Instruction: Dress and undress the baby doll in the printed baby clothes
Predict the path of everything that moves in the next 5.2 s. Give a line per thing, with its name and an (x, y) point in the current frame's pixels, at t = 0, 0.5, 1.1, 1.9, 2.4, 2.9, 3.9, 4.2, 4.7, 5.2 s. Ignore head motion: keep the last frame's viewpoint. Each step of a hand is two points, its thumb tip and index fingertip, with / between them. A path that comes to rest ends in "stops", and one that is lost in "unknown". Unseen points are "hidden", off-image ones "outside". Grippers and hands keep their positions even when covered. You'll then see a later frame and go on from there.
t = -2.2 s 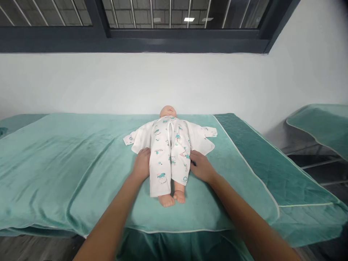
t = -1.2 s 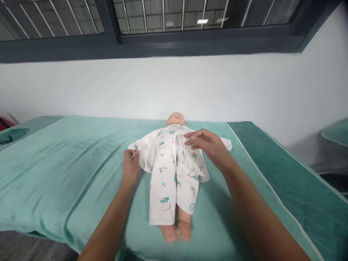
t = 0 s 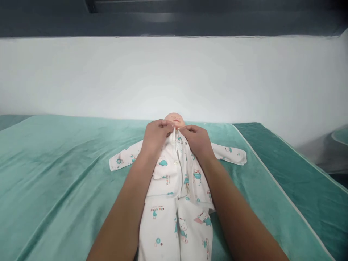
left hand: (176, 127)/(175, 129) (174, 132)/(175, 134) (174, 132)/(173, 133) (175, 134)/(170, 126) (173, 138)/(172, 128) (173, 137)/(170, 128) (176, 147)/(175, 149) (175, 153)/(173, 154) (176, 150)/(171, 152) (174, 150)/(166, 155)
right hand: (181, 130)/(180, 133) (178, 131)/(177, 134) (176, 137)/(174, 138) (173, 139)/(173, 141) (175, 138)/(175, 141) (179, 135)/(175, 134) (180, 153)/(187, 158) (179, 156)/(186, 158) (183, 152)/(190, 158) (180, 143)/(184, 152)

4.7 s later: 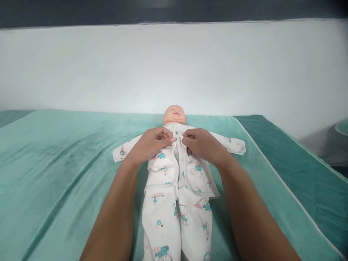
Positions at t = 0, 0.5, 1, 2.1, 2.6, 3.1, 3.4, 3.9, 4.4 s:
left hand: (177, 140)/(172, 142) (175, 140)/(168, 145) (178, 133)/(174, 140) (178, 138)/(173, 141) (174, 144)/(175, 140) (172, 147)/(174, 144) (170, 146)/(171, 145) (172, 149)/(171, 152) (176, 160)/(174, 162)
right hand: (184, 142)/(190, 147) (181, 133)/(185, 142) (179, 134)/(182, 142) (178, 130)/(180, 139) (178, 131)/(180, 137) (177, 129)/(179, 136) (177, 129)/(179, 136) (170, 156)/(189, 162) (179, 163)/(195, 170)

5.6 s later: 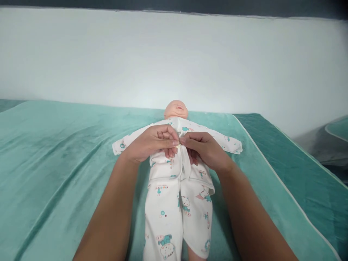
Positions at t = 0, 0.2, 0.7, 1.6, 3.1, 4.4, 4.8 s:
left hand: (181, 144)/(177, 144) (180, 144)/(177, 143) (181, 144)/(177, 143) (185, 147)/(176, 143) (171, 152)/(173, 142) (177, 139)/(175, 152) (160, 122)/(160, 127)
right hand: (179, 141)/(185, 153) (179, 141)/(185, 153) (181, 137)/(185, 150) (176, 156)/(179, 147) (177, 147)/(177, 144) (185, 136)/(183, 137) (181, 136)/(178, 127)

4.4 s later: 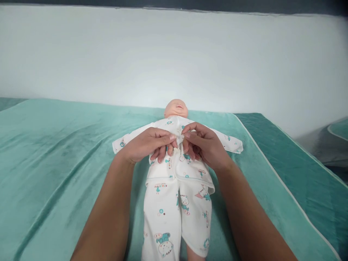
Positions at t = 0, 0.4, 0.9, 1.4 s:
left hand: (177, 138)/(175, 151) (160, 121)/(160, 126) (169, 123)/(177, 117) (175, 125)/(182, 118)
right hand: (184, 134)/(183, 135) (181, 135)/(177, 126) stops

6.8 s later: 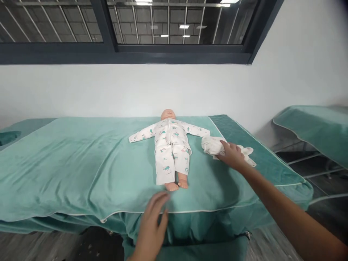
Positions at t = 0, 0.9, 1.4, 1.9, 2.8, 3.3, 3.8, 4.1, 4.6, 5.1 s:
white printed baby pants: (172, 162) (175, 156) (174, 163) (174, 164) (173, 167) stops
left hand: (165, 212)/(171, 200) (174, 170)/(177, 170) (163, 191)/(168, 183) (164, 188)/(166, 186) (156, 141)/(157, 142) (161, 133)/(160, 130) (159, 135)/(157, 131) (166, 142)/(170, 140) (169, 143)/(173, 140) (161, 118)/(162, 115)
right hand: (219, 152)/(222, 140) (192, 175)/(188, 174) (197, 196)/(195, 200) (189, 191)/(185, 179) (188, 139)/(189, 138) (184, 132)/(180, 129) (186, 135)/(185, 131) (180, 141)/(180, 134) (179, 135)/(174, 135) (175, 118)/(174, 119)

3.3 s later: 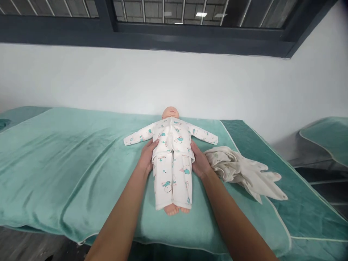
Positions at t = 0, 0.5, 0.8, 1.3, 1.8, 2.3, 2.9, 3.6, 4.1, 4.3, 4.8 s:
left hand: (160, 141)/(160, 136) (157, 145)/(156, 138) (166, 155)/(172, 153) (169, 157)/(175, 153) (163, 122)/(165, 118) (168, 118)/(173, 117) stops
right hand: (190, 143)/(186, 137) (193, 147)/(191, 140) (184, 157)/(185, 146) (183, 150)/(177, 149) (181, 125)/(179, 125) (176, 120)/(173, 119) (176, 119)/(171, 119) (176, 120)/(172, 118) (176, 120)/(172, 119) (176, 120)/(173, 119) (178, 121)/(176, 121)

